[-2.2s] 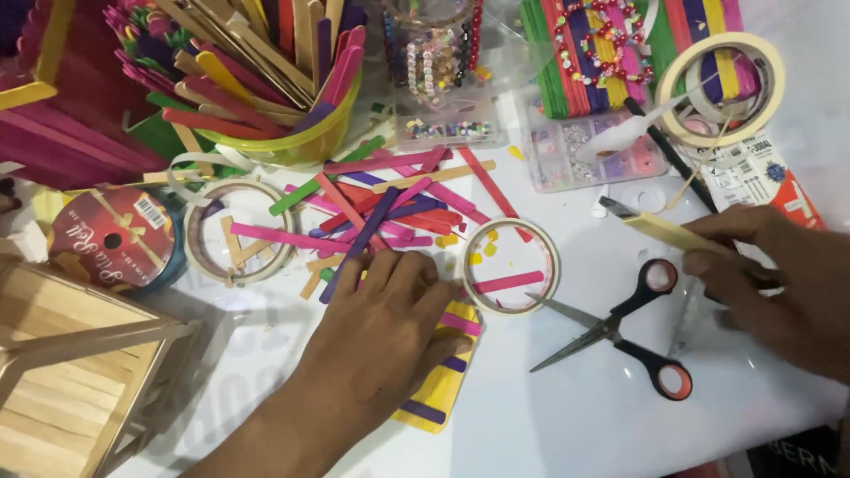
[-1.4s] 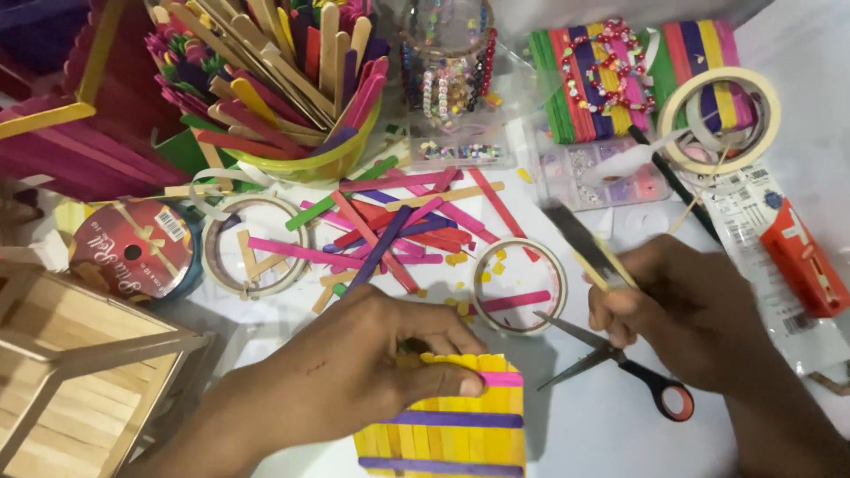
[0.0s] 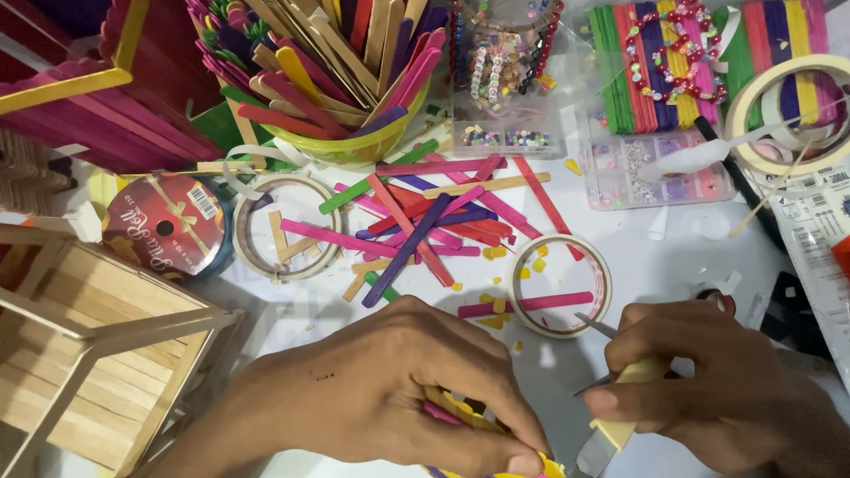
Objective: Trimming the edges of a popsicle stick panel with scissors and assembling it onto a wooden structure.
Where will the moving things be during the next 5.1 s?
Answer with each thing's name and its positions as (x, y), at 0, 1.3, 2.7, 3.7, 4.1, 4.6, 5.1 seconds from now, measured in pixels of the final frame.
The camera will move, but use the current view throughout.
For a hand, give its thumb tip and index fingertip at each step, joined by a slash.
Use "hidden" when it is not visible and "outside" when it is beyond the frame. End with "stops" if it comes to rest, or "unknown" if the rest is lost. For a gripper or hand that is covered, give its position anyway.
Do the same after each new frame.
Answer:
yellow popsicle stick panel with purple and pink strips: (485, 438) (491, 465) (537, 352) (589, 353) (517, 351) (494, 390) (460, 330)
black scissors with red-lined handles: (604, 335) (604, 335) (604, 335) (604, 335) (604, 335) (688, 374) (751, 363)
pale yellow utility knife: (627, 405) (707, 404) (676, 218) (612, 239) stops
left hand: (527, 467)/(544, 463) (534, 454)/(544, 441) (463, 306)/(440, 311) (473, 436)/(469, 349) (469, 356)/(482, 332) (469, 430)/(500, 439) (408, 377)/(447, 371)
right hand: (622, 403)/(598, 403) (759, 445)/(676, 370) (696, 256)/(641, 232) (642, 398)/(655, 388) (679, 416)/(674, 326) (719, 402)/(667, 344) (786, 399)/(749, 323)

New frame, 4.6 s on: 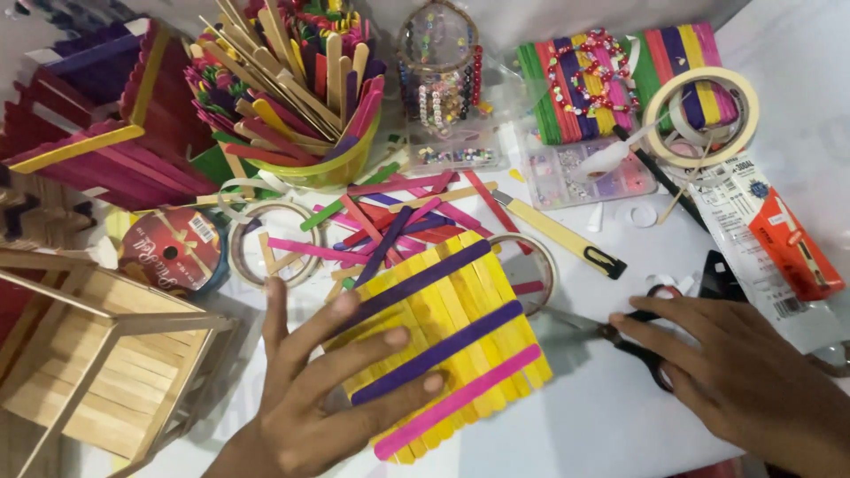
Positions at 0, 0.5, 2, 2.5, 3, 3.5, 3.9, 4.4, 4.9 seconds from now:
yellow popsicle stick panel with purple and pink strips: (436, 345) (410, 303) (472, 331) (462, 365) (417, 316) (413, 320) (411, 330) stops
black scissors with red-lined handles: (611, 331) (657, 315) (660, 194) (598, 252) (543, 290) (550, 301) (537, 305) stops
left hand: (419, 382)/(437, 379) (372, 348)/(396, 333) (386, 393)/(399, 359) (488, 332)/(494, 312) (421, 256)/(441, 228) (424, 270)/(438, 249) (427, 281)/(436, 266) (429, 286)/(413, 270) (433, 286)/(421, 269)
right hand: (667, 368)/(614, 320) (721, 358)/(679, 293) (558, 272)/(592, 225) (520, 316)/(546, 269) (571, 375)/(532, 283) (575, 387)/(541, 297) (569, 371)/(528, 308) (570, 371)/(529, 307) (569, 371)/(523, 301)

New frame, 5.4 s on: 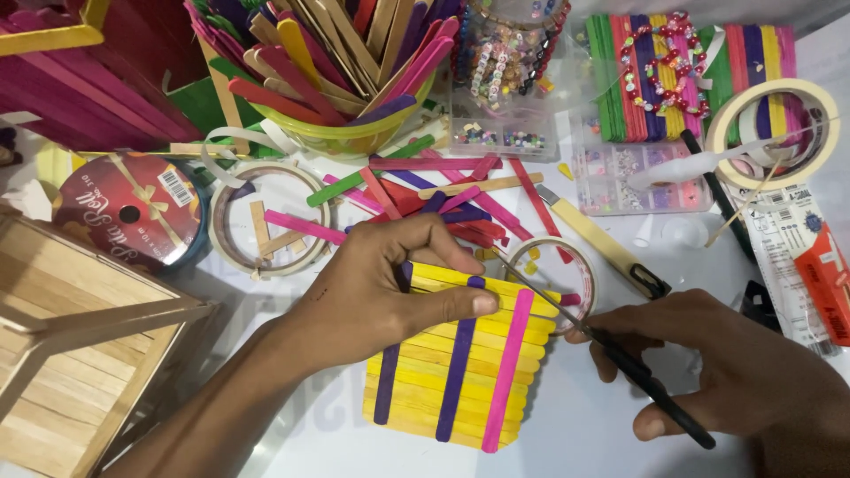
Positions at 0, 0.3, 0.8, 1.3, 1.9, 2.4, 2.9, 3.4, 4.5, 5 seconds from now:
yellow popsicle stick panel with purple and pink strips: (460, 357) (460, 355) (466, 367) (518, 320) (467, 256) (467, 259) (469, 261) (469, 261) (465, 257) (451, 221)
black scissors with red-lined handles: (594, 335) (591, 333) (596, 336) (647, 259) (640, 307) (619, 314) (609, 315) (609, 315) (600, 316) (579, 314)
left hand: (487, 301)/(469, 279) (485, 299)/(471, 277) (500, 324)/(484, 301) (503, 290)/(457, 279) (433, 242)/(411, 189) (444, 245)/(407, 186) (450, 249)/(413, 185) (451, 249)/(414, 185) (443, 242)/(408, 174) (488, 293)/(484, 232)
right hand: (632, 423)/(567, 323) (618, 423)/(571, 322) (623, 431)/(577, 330) (608, 352)/(618, 291) (625, 406)/(610, 299) (646, 426)/(592, 332) (630, 426)/(589, 332) (632, 427)/(590, 331) (604, 422)/(603, 358) (556, 422)/(564, 345)

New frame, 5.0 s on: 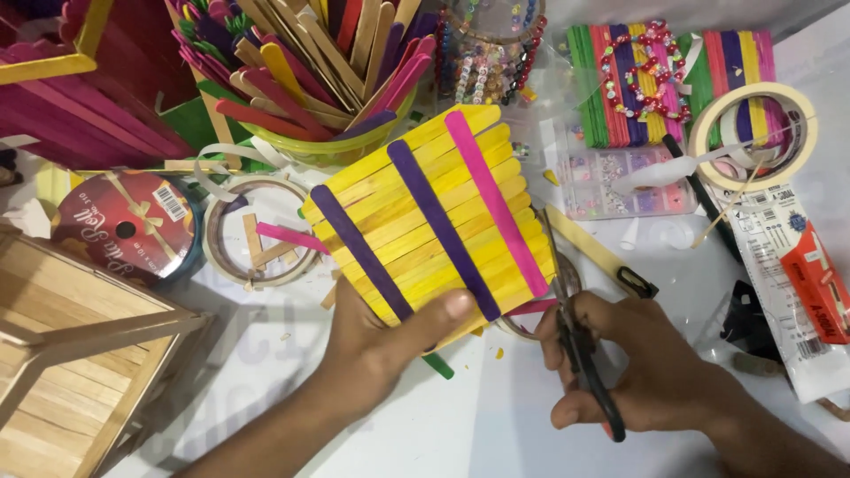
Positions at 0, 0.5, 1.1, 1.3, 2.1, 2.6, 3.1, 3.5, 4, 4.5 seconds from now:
yellow popsicle stick panel with purple and pink strips: (432, 228) (428, 235) (427, 235) (427, 236) (439, 250) (436, 246) (452, 263) (452, 263) (459, 272) (458, 271)
black scissors with red-lined handles: (566, 316) (560, 318) (561, 319) (560, 319) (567, 326) (562, 328) (576, 338) stops
left hand: (467, 297)/(465, 238) (466, 298)/(470, 244) (467, 299)/(473, 243) (469, 300)/(472, 245) (481, 309)/(483, 255) (479, 303)/(481, 254) (492, 322)/(498, 270) (490, 327)/(496, 274) (493, 337)/(500, 291) (490, 337)/(498, 288)
right hand: (545, 423)/(552, 347) (540, 436)/(559, 365) (539, 436)/(558, 368) (541, 438)/(555, 365) (556, 448)/(558, 364) (543, 441)/(564, 369) (559, 459)/(565, 373) (546, 455)/(545, 342) (558, 462)/(553, 364) (551, 457)/(555, 359)

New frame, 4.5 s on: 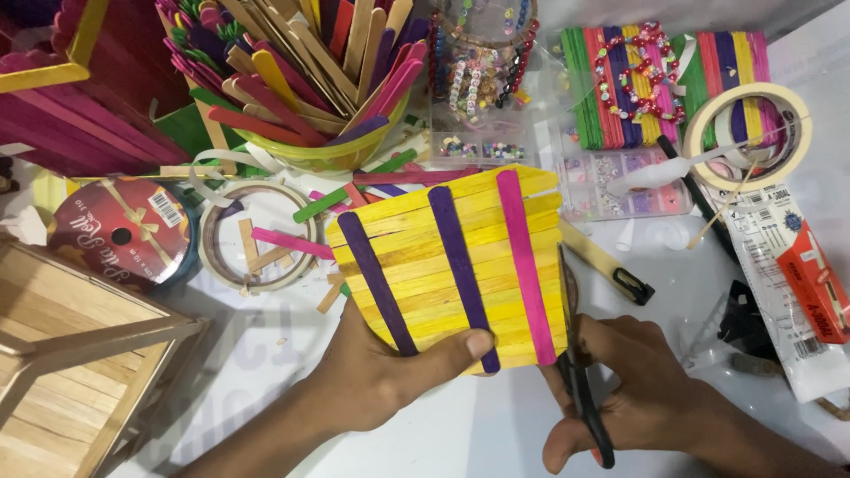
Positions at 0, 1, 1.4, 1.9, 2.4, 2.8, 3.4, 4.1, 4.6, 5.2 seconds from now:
yellow popsicle stick panel with purple and pink strips: (453, 275) (457, 279) (463, 287) (465, 291) (469, 297) (470, 296) (474, 302) (478, 308) stops
left hand: (485, 341)/(493, 292) (486, 346)/(497, 311) (486, 351)/(497, 328) (487, 352)/(497, 330) (492, 358)/(501, 347) (491, 355)/(502, 340) (495, 361)/(507, 332) (494, 367)/(509, 315) stops
right hand: (548, 461)/(553, 362) (543, 467)/(555, 372) (553, 471)/(539, 365) (537, 469)/(543, 390) outside/(541, 383) (535, 468)/(539, 373) (541, 465)/(543, 392) (541, 467)/(533, 349) (550, 453)/(538, 372) (543, 444)/(539, 359)

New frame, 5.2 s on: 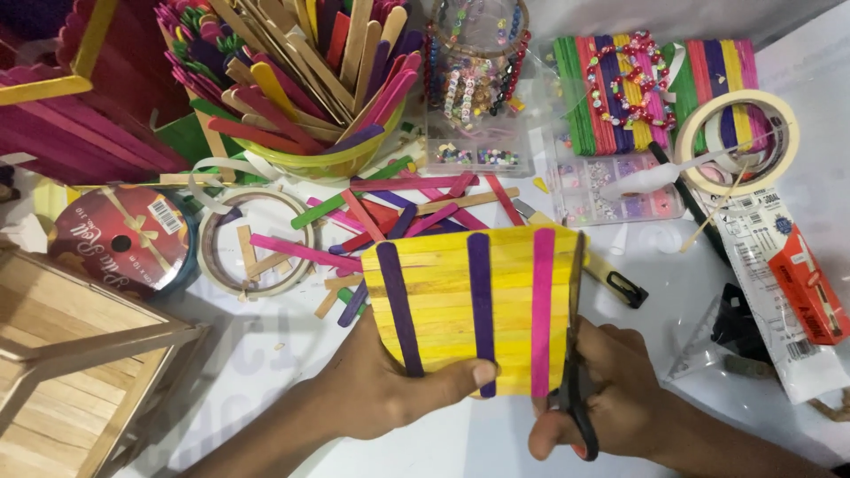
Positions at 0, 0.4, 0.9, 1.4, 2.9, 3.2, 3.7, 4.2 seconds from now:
yellow popsicle stick panel with purple and pink strips: (475, 312) (480, 318) (486, 313) (469, 393) (454, 415) (454, 411) (460, 426) (460, 425)
black scissors with red-lined handles: (572, 343) (575, 344) (585, 332) (548, 372) (524, 379) stops
left hand: (488, 367)/(499, 320) (492, 374)/(505, 325) (473, 389)/(496, 336) (480, 341)/(475, 329) (489, 361)/(496, 369) (491, 360)/(489, 373) (498, 370)/(483, 396) (496, 370)/(493, 391)
right hand: (538, 446)/(535, 362) (551, 451)/(528, 354) (549, 437)/(542, 316) outside/(527, 379) outside/(499, 388) outside/(494, 387) outside/(494, 388) outside/(503, 400)

